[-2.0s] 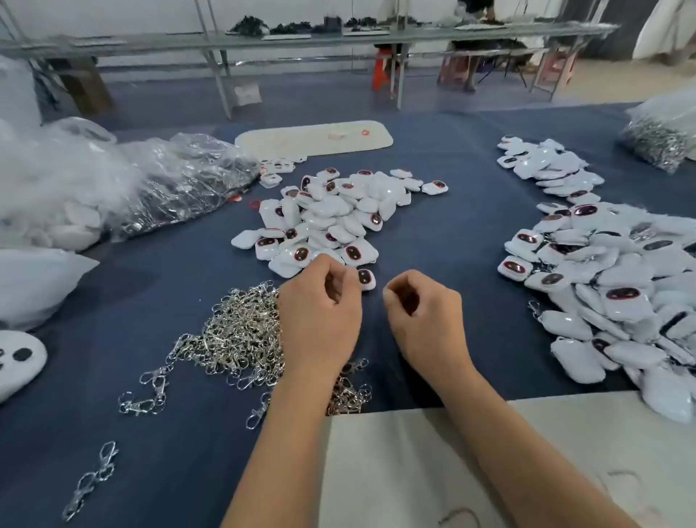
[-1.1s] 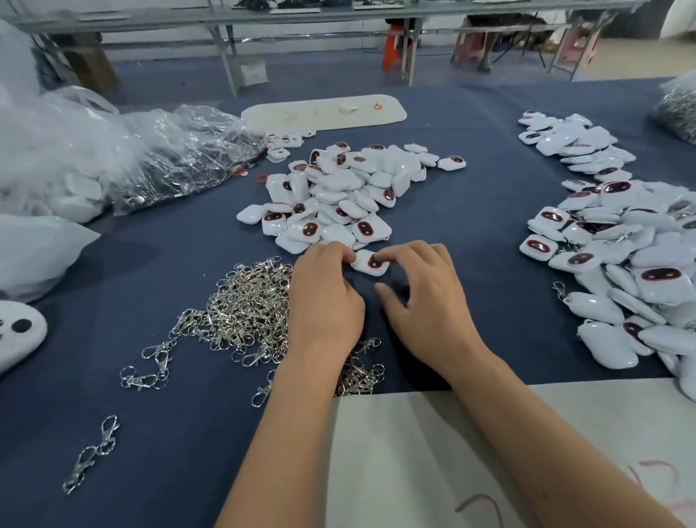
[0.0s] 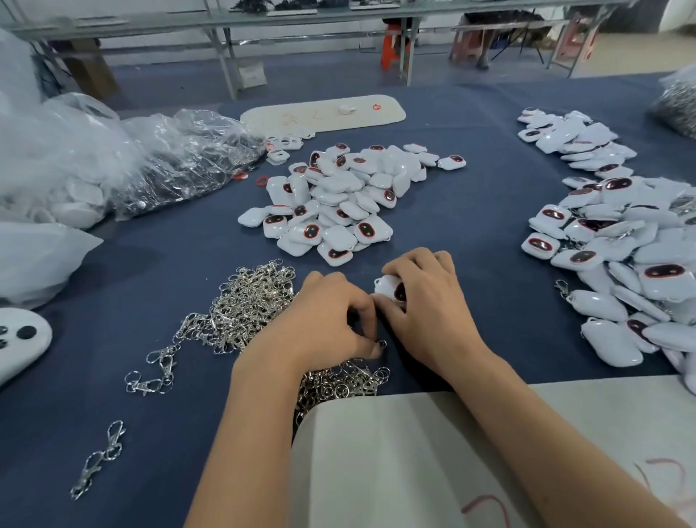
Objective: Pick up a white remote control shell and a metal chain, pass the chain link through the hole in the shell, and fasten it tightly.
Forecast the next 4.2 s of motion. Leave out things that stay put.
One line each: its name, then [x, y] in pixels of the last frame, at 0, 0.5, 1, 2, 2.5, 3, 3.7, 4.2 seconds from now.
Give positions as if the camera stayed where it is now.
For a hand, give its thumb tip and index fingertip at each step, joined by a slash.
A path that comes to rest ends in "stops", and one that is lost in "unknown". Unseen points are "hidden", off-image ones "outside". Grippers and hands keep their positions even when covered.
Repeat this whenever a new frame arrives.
white remote shell with red-rimmed button: [391, 288] [448, 283] [449, 283] [450, 281] [452, 281] [454, 281] [444, 273] [452, 281]
metal chain clasp: [380, 345] [404, 275] [404, 289] [415, 288] [413, 285] [408, 287] [410, 289] [408, 282]
left hand: [385, 352]/[373, 339] [395, 277]/[399, 281] [397, 283]/[399, 284] [401, 280]/[410, 285] [396, 272]/[406, 280] [393, 270]/[403, 281] [388, 280]/[401, 288] [392, 276]/[402, 283]
right hand: [375, 294]/[385, 274] [407, 275]/[400, 275] [411, 278]/[406, 280] [419, 272]/[411, 279] [418, 269]/[412, 276] [414, 272]/[411, 280] [427, 270]/[418, 271] [410, 280]/[415, 280]

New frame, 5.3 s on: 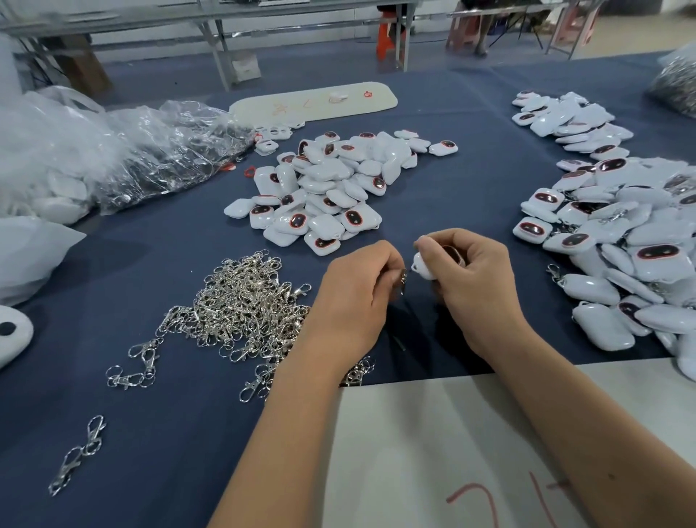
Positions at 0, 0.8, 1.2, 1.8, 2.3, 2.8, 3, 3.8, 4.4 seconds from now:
white remote shell with red-rimmed button: [437, 261] [437, 262] [434, 266] [441, 261] [430, 256] [437, 255] [435, 245] [422, 247] [423, 238]
metal chain clasp: [402, 281] [406, 285] [409, 286] [416, 276] [406, 271] [410, 258] [412, 253] [391, 260] [394, 248]
left hand: [387, 271]/[395, 280] [387, 275]/[395, 283] [387, 276]/[396, 284] [403, 260]/[410, 265] [396, 261]/[404, 258] [389, 261]/[404, 265] [401, 255]/[406, 249] [380, 260]/[391, 259] [389, 255]/[395, 252]
right hand: [423, 240]/[417, 253] [427, 241]/[422, 265] [420, 248]/[419, 270] [439, 237]/[429, 259] [427, 229]/[416, 250] [431, 225]/[419, 255] [445, 219]/[419, 238] [412, 245]/[403, 250] [417, 241]/[407, 229]

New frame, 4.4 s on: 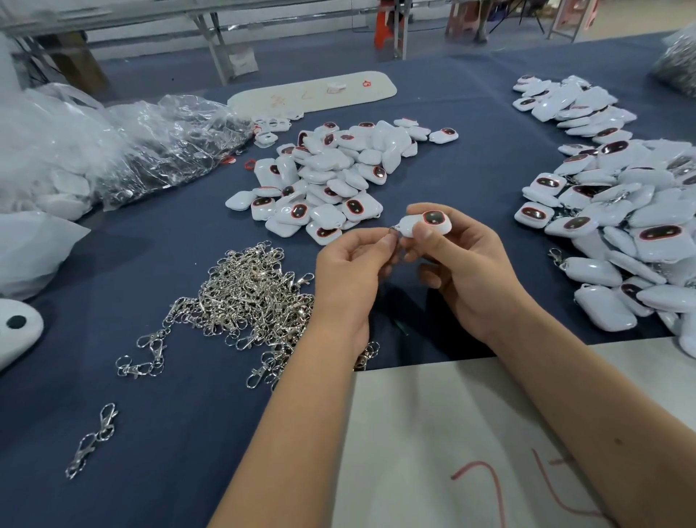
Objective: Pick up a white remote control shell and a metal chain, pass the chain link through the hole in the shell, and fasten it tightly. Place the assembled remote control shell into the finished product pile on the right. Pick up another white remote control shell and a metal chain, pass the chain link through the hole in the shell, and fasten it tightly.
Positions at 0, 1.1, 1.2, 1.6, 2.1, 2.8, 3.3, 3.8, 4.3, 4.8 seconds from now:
white remote shell with red-rimmed button: [424, 224] [419, 227] [419, 228] [436, 220] [571, 227] stops
white remote shell with red-rimmed button: hidden hidden hidden hidden hidden [397, 234] [435, 244] [437, 257] [435, 258] [443, 250]
metal chain clasp: hidden hidden hidden hidden hidden hidden hidden [369, 331] [381, 275] [398, 258]
white remote shell with red-rimmed button: hidden hidden hidden hidden hidden [374, 225] [398, 237] stops
left hand: [390, 243]/[397, 239] [387, 238]/[398, 236] [380, 237]/[390, 241] [395, 242]/[403, 244] [355, 257]/[345, 221] [364, 267]/[379, 234] [353, 288]/[358, 286] [373, 331]/[374, 324] [383, 255]/[388, 248] [390, 256]/[386, 248]
right hand: [417, 227]/[408, 216] [414, 235]/[404, 217] [413, 233]/[403, 224] [423, 219]/[420, 226] [421, 228]/[438, 194] [397, 257]/[390, 225] [427, 256]/[432, 207] [447, 215]/[447, 251] [394, 254]/[392, 256] [402, 245]/[399, 249]

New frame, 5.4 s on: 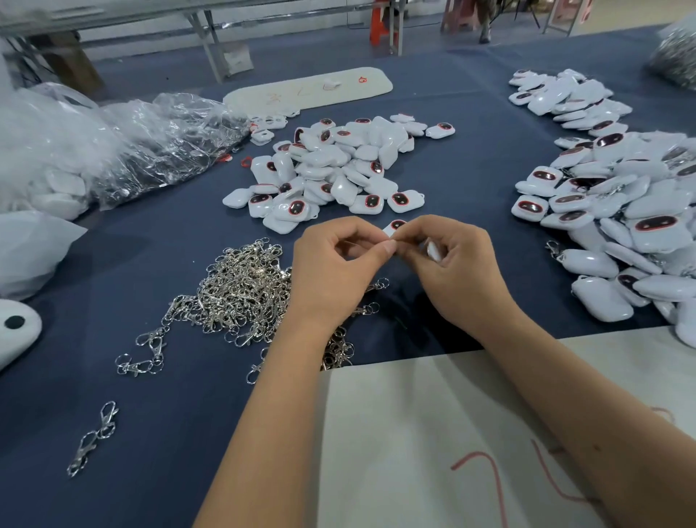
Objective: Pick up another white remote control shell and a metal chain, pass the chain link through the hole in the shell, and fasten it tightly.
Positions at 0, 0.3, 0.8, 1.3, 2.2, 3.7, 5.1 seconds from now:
left hand: [390, 248]/[389, 248] [386, 251]/[388, 252] [386, 250]/[390, 253] [382, 252]/[386, 254] [380, 248]/[383, 256] [375, 249]/[383, 254] [375, 237]/[381, 247]

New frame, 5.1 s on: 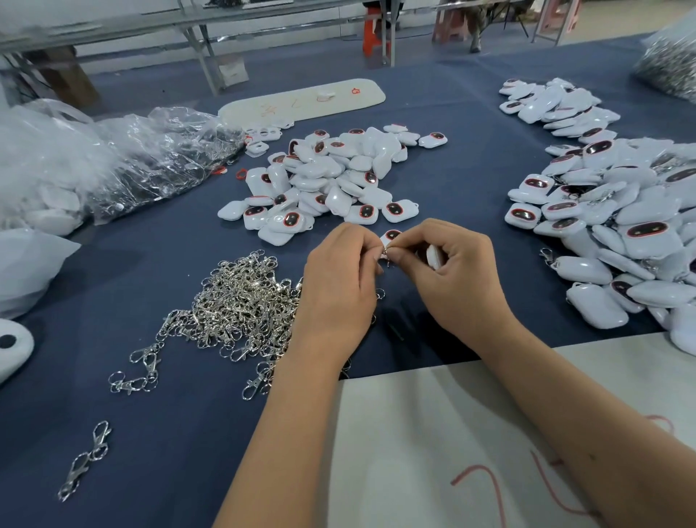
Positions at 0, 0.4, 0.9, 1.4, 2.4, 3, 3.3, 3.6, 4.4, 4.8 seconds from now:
white remote shell with red-rimmed button: [434, 257] [446, 247] [449, 247] [424, 250] [425, 258] [433, 251] [431, 251] [425, 252] [406, 234] [408, 235]
metal chain clasp: [385, 259] [396, 250] [399, 263] [407, 271] [411, 276] [413, 271] [414, 269] [407, 279] [376, 262] [385, 253]
left hand: [370, 248]/[375, 258] [381, 241]/[387, 248] [385, 255]/[388, 263] [393, 272]/[398, 273] [393, 273]/[397, 274] [399, 261]/[404, 264] [400, 264]/[406, 258] [388, 268]/[397, 271] [371, 250]/[372, 244] [373, 251]/[384, 246]
right hand: [393, 254]/[392, 254] [402, 246]/[398, 249] [445, 249]/[421, 217] [410, 233]/[407, 239] [420, 252]/[396, 243] [429, 241]/[426, 234] [424, 237]/[422, 232] [424, 239]/[418, 238] [399, 238]/[395, 232] [402, 240]/[400, 235]

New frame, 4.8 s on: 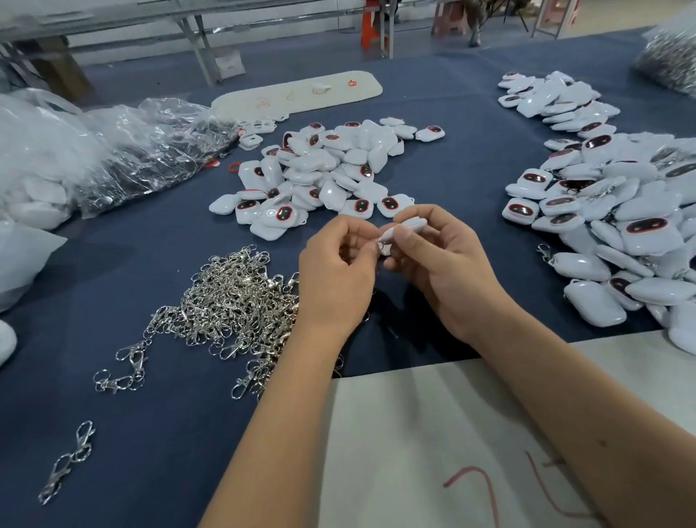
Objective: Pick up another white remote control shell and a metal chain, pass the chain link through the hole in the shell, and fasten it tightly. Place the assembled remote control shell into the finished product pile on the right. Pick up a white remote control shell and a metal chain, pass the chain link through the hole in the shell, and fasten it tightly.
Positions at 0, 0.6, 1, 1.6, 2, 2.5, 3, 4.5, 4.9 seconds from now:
white remote shell with red-rimmed button: [403, 230] [403, 229] [406, 235] [406, 229] [403, 230] [457, 216] [488, 227] stops
metal chain clasp: [380, 248] [373, 236] [385, 254] [368, 234] [353, 235] [415, 233] [519, 233] stops
white remote shell with red-rimmed button: [386, 243] [386, 243] [386, 243] [386, 243] [386, 243] [386, 243] [395, 242] [436, 245] [440, 243]
left hand: [368, 246]/[378, 242] [370, 245]/[370, 236] [369, 259]/[380, 254] [369, 243]/[375, 240] [366, 245]/[361, 232] [373, 245]/[376, 236] [378, 278]/[381, 235] [376, 256]/[381, 254] [385, 250]/[389, 250]
right hand: [397, 235]/[395, 230] [397, 231]/[397, 223] [393, 239]/[393, 233] [397, 233]/[395, 232] [396, 232]/[393, 231] [441, 218]/[452, 206] [421, 266]/[384, 223] [389, 240]/[390, 246] [398, 240]/[393, 252]

